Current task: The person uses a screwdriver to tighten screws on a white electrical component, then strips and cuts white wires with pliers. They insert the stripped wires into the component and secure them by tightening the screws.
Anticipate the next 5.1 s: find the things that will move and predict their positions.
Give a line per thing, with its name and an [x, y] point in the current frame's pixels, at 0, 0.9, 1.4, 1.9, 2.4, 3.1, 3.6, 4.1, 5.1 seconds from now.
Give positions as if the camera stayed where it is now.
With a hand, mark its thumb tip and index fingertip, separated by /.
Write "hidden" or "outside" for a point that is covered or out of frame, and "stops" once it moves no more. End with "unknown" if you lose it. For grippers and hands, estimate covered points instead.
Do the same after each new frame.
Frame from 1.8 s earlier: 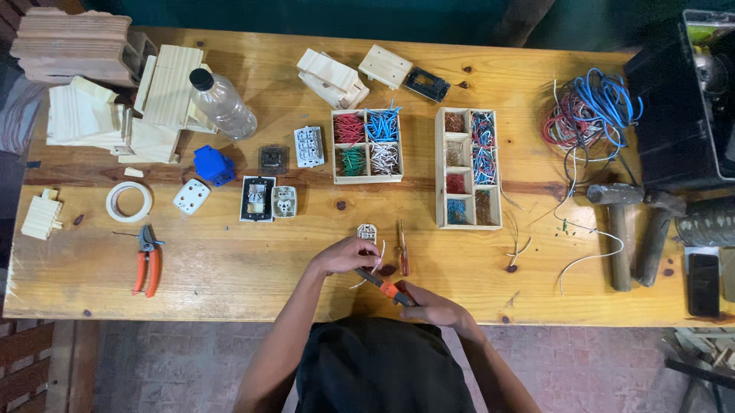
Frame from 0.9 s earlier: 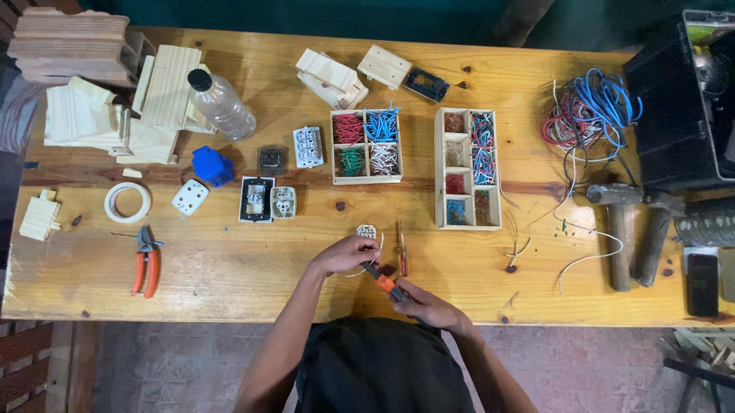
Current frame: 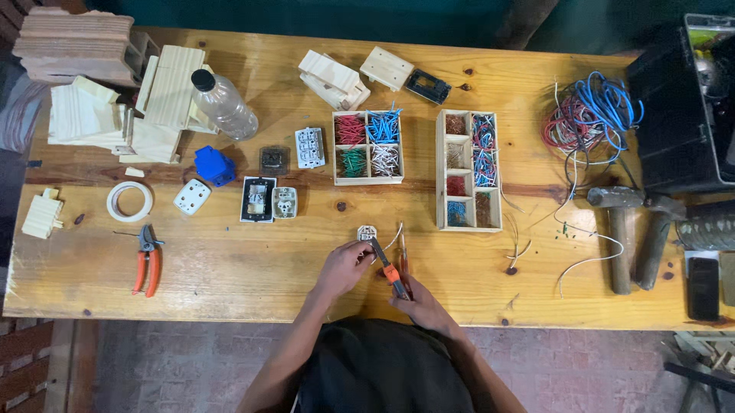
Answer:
orange and grey combination pliers: [392, 274] [400, 274] [398, 267] [396, 271] [399, 261] [403, 260] stops
short white wire: [389, 244] [376, 261] [372, 251] [372, 260] [373, 241] [377, 244] [378, 246] [381, 241] [389, 237]
left hand: [374, 257]/[372, 253] [382, 255]/[374, 262] [374, 234]/[379, 248] [375, 235]/[379, 254] [376, 240]/[382, 242] [382, 252]/[377, 247] [384, 251]/[376, 247] [384, 252]/[377, 248] [387, 247]/[386, 242]
right hand: [387, 301]/[387, 282] [413, 288]/[411, 270] [420, 280]/[408, 267] [413, 285]/[404, 272] [411, 272]/[411, 259] [416, 283]/[414, 269] [421, 278]/[420, 270] [421, 285]/[418, 270] [421, 279]/[421, 266]

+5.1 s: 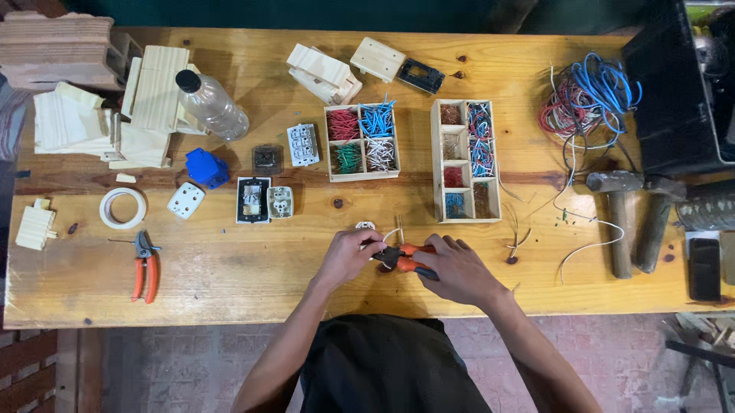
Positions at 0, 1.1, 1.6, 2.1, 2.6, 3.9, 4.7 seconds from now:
orange and grey combination pliers: [405, 258] [407, 260] [409, 261] [411, 256] [405, 272] [409, 277] [405, 272]
short white wire: [386, 236] [385, 243] [384, 248] [379, 248] [398, 239] [411, 239] [409, 233]
left hand: [385, 246]/[384, 242] [388, 246]/[389, 241] [389, 248]/[391, 244] [386, 248]/[391, 246] [389, 259]/[387, 265] [391, 250]/[389, 267] [386, 245]/[383, 251]
right hand: [421, 277]/[420, 265] [421, 282]/[420, 270] [424, 277]/[425, 266] [430, 270]/[427, 260] [402, 290]/[397, 290] [395, 293]/[398, 293] [404, 285]/[393, 269]

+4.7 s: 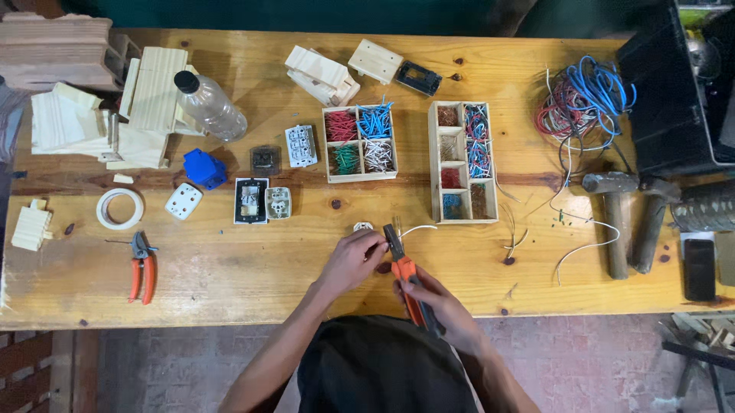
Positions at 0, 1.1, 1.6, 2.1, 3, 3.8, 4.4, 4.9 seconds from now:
orange and grey combination pliers: [404, 271] [405, 271] [405, 270] [404, 280] [402, 284] [394, 286] [393, 278] [399, 253]
short white wire: [408, 232] [404, 239] [404, 240] [394, 251] [386, 255] [373, 274] [369, 272] [392, 223]
left hand: [385, 244]/[382, 250] [388, 247]/[380, 254] [386, 242]/[374, 255] [376, 224]/[389, 237] [390, 247]/[392, 265] [383, 239]/[384, 254] [384, 227]/[380, 241] [376, 239]/[383, 246]
right hand: [403, 283]/[392, 269] [404, 287]/[395, 273] [406, 283]/[387, 271] [407, 298]/[406, 294] [413, 302]/[411, 296] [413, 302]/[398, 294] [414, 295]/[390, 280] [391, 269]/[391, 263]

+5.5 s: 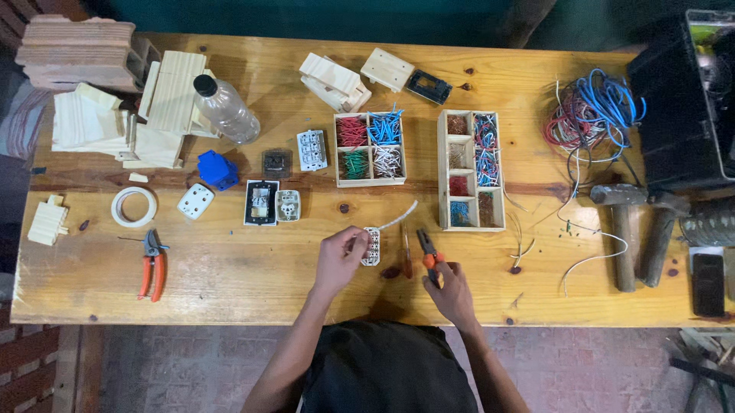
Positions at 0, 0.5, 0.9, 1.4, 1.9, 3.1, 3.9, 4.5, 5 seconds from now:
orange and grey combination pliers: [433, 260] [413, 290] [411, 276] [423, 277] [420, 277] [418, 279] [412, 277] [403, 268] [409, 269]
short white wire: [388, 224] [403, 229] [414, 241] [424, 240] [419, 238] [413, 245] [414, 242] stops
left hand: [364, 236]/[371, 241] [376, 238]/[380, 234] [388, 248]/[391, 248] [389, 252]/[391, 263] [391, 254]/[381, 269] [391, 248]/[374, 263] [396, 247]/[398, 243] [389, 244]/[390, 250] [394, 246]/[394, 253]
right hand: [426, 280]/[434, 273] [413, 316]/[403, 301] [417, 300]/[399, 278] [444, 305]/[404, 271] [437, 300]/[400, 272] [423, 303]/[401, 276] [400, 297]/[397, 280] [389, 282]/[390, 269] [399, 282]/[397, 271]

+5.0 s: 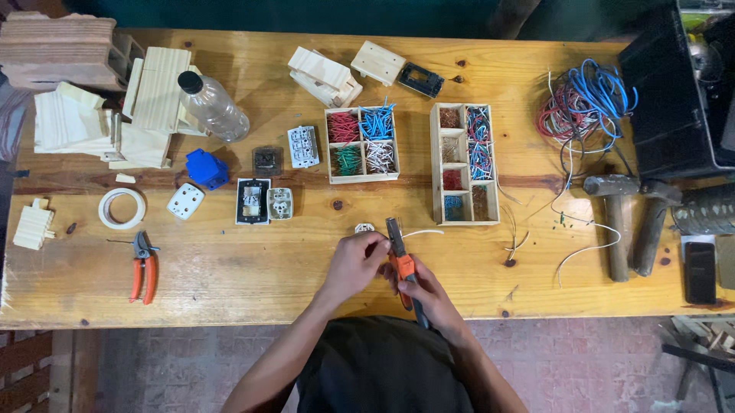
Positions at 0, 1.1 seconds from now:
orange and grey combination pliers: [404, 266] [413, 279]
right hand: [394, 280]/[392, 269] [414, 298]/[396, 278]

